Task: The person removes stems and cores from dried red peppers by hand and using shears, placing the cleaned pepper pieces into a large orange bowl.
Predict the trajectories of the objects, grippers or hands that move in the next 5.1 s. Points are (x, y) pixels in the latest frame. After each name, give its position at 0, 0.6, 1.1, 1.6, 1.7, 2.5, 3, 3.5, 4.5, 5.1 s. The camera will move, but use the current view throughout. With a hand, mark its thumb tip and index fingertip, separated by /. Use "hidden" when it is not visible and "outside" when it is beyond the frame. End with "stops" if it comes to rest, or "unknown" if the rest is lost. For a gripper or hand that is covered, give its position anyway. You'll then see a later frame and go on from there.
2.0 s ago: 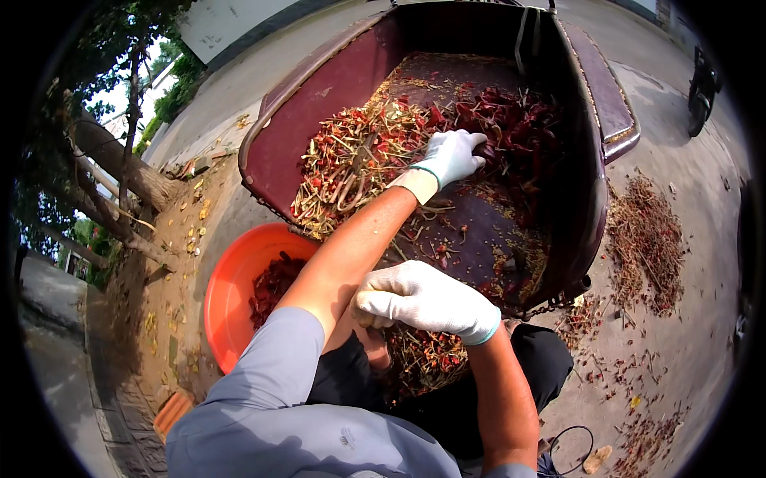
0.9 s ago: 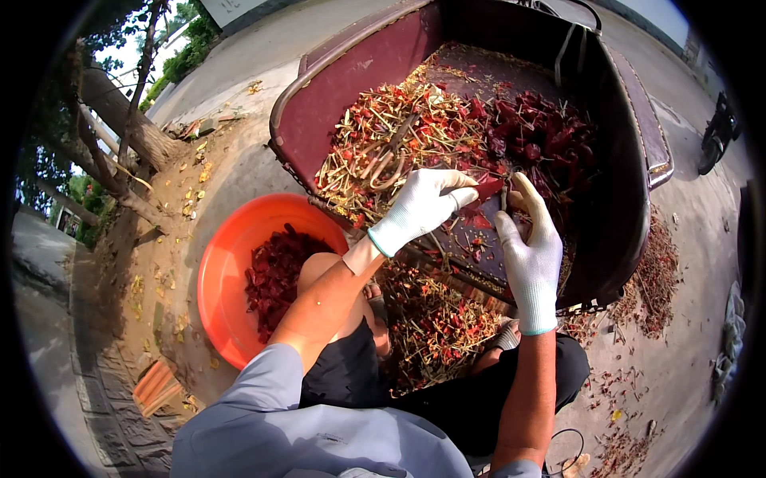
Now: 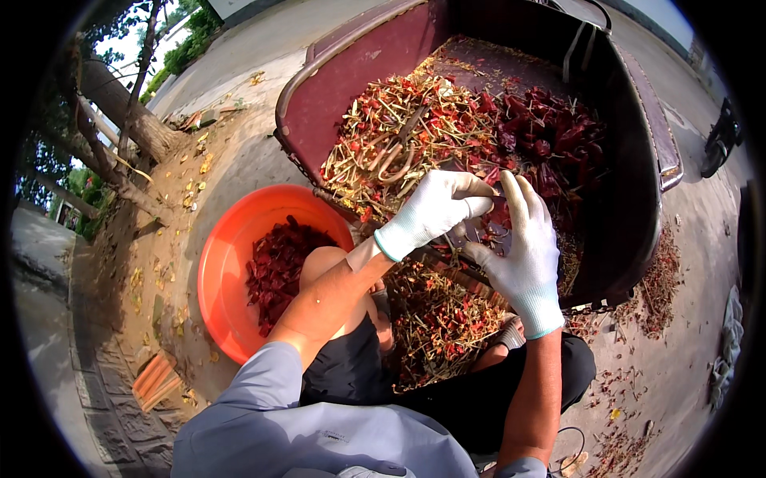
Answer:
yellowish-brown leaf: hidden hidden (258, 259) (258, 259) (258, 259) (258, 259) (258, 259) (258, 259) (257, 260) (181, 190)
handful of dried red peppers: (498, 195) (540, 216) (538, 223) (512, 233) (518, 225) (476, 255) (533, 223) (532, 222) (559, 229) (524, 221)
dried red pepper: hidden (487, 187) (514, 185) (494, 220) (502, 219) (468, 243) hidden hidden hidden hidden
left hand: (490, 206)/(494, 197) (469, 206)/(461, 191) (484, 191)/(478, 185) (475, 212)/(482, 214) (479, 218)/(487, 212) (453, 206)/(465, 226) (443, 322)/(435, 317) (270, 265)/(267, 256) (268, 267)/(257, 256) (200, 228)/(205, 218)
right hand: (485, 236)/(513, 175) (525, 218)/(517, 198) (527, 212)/(523, 186) (496, 230)/(500, 208) (502, 225)/(503, 226) (454, 263)/(460, 256) (510, 215)/(509, 211) (521, 219)/(533, 210) (548, 231)/(554, 219) (514, 219)/(526, 208)

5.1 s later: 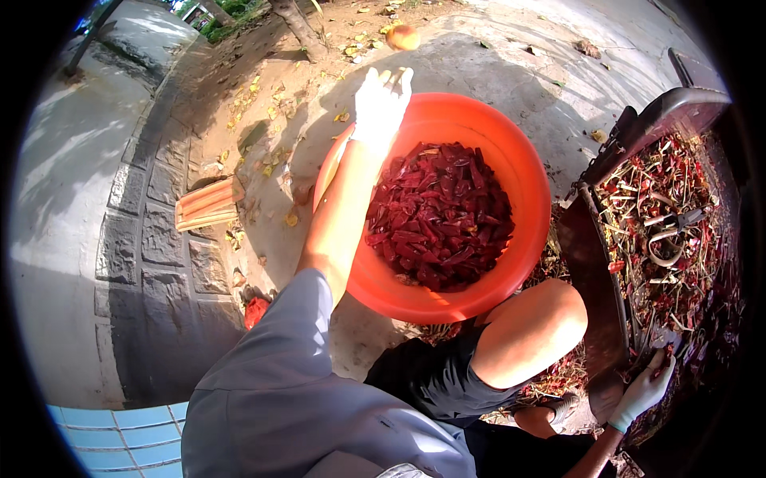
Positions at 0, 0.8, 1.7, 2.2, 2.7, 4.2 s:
handful of dried red peppers: (662, 362) (679, 377) (663, 397) (656, 396) (661, 402) (668, 412)
dried red pepper: hidden hidden hidden hidden (712, 301) (686, 378)
left hand: (396, 95)/(408, 87) (644, 296)/(651, 277) (699, 296)/(698, 284) (701, 296)/(705, 294) (710, 303)/(712, 298) (672, 371)/(679, 363)
right hand: (661, 355)/(670, 353) (693, 383)/(698, 362) (659, 387)/(653, 387) (651, 389)/(651, 386) (665, 388)/(670, 383) (680, 394)/(676, 388)

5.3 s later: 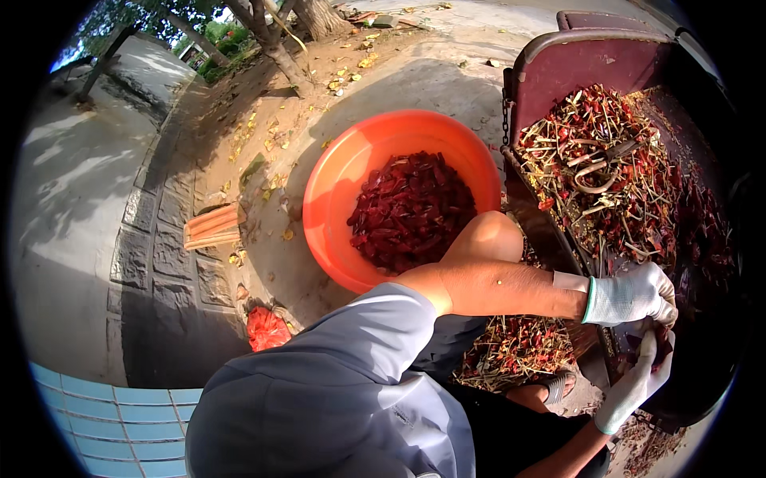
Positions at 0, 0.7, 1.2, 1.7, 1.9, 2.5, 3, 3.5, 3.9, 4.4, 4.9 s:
handful of dried red peppers: (659, 343) (572, 338) (609, 328) (662, 343) (653, 332) (636, 327) (630, 328) (641, 323) (657, 333) (653, 333) (634, 341)
dried dark red pepper: hidden hidden (673, 288) (663, 288) (662, 306) (637, 315) hidden hidden hidden hidden hidden
small dried red pepper: hidden hidden hidden hidden hidden hidden hidden hidden (669, 291) (657, 317) (642, 330)
left hand: (671, 322)/(665, 323) (669, 250)/(660, 268) (667, 288)/(673, 279) (664, 275)/(659, 272) (653, 299)/(648, 298) (643, 296)/(641, 292) (660, 220)/(646, 236) (658, 259)/(654, 243) (651, 285)/(659, 276) (643, 290)/(650, 281) (644, 321)/(644, 315)
right hand: (654, 334)/(661, 326) (571, 330)/(579, 328) (594, 318)/(603, 300) (661, 323)/(673, 311) (649, 317)/(668, 300) (631, 324)/(644, 311) (621, 315)/(622, 307) (633, 307)/(630, 305) (661, 312)/(666, 299) (647, 315)/(646, 318) (637, 329)/(621, 323)

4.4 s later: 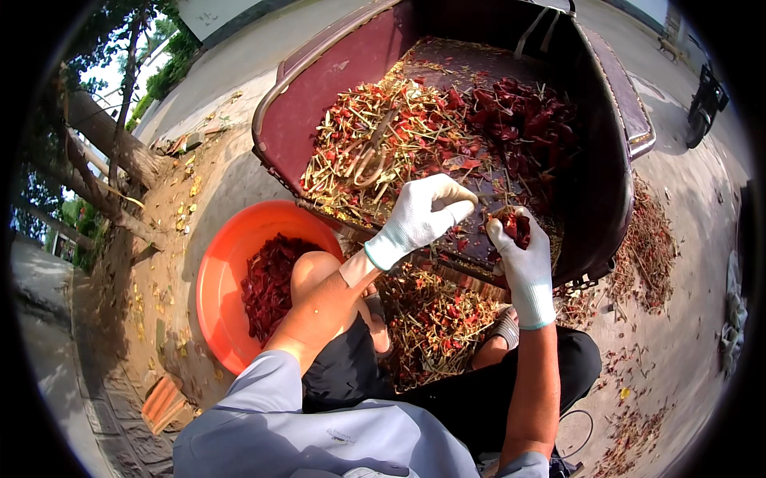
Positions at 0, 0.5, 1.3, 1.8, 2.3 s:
handful of dried red peppers: (512, 228) (487, 252) (466, 266) (447, 284) (488, 238)
small dried red pepper: (504, 215) (486, 239) hidden hidden hidden
left hand: (469, 211)/(473, 198) (478, 232)/(481, 227) (419, 150)/(433, 159) (528, 236)/(535, 229) (463, 199)/(464, 193)
right hand: (490, 223)/(496, 224) (475, 243)/(465, 250) (437, 268)/(438, 264) (418, 294)/(427, 300) (460, 231)/(467, 223)

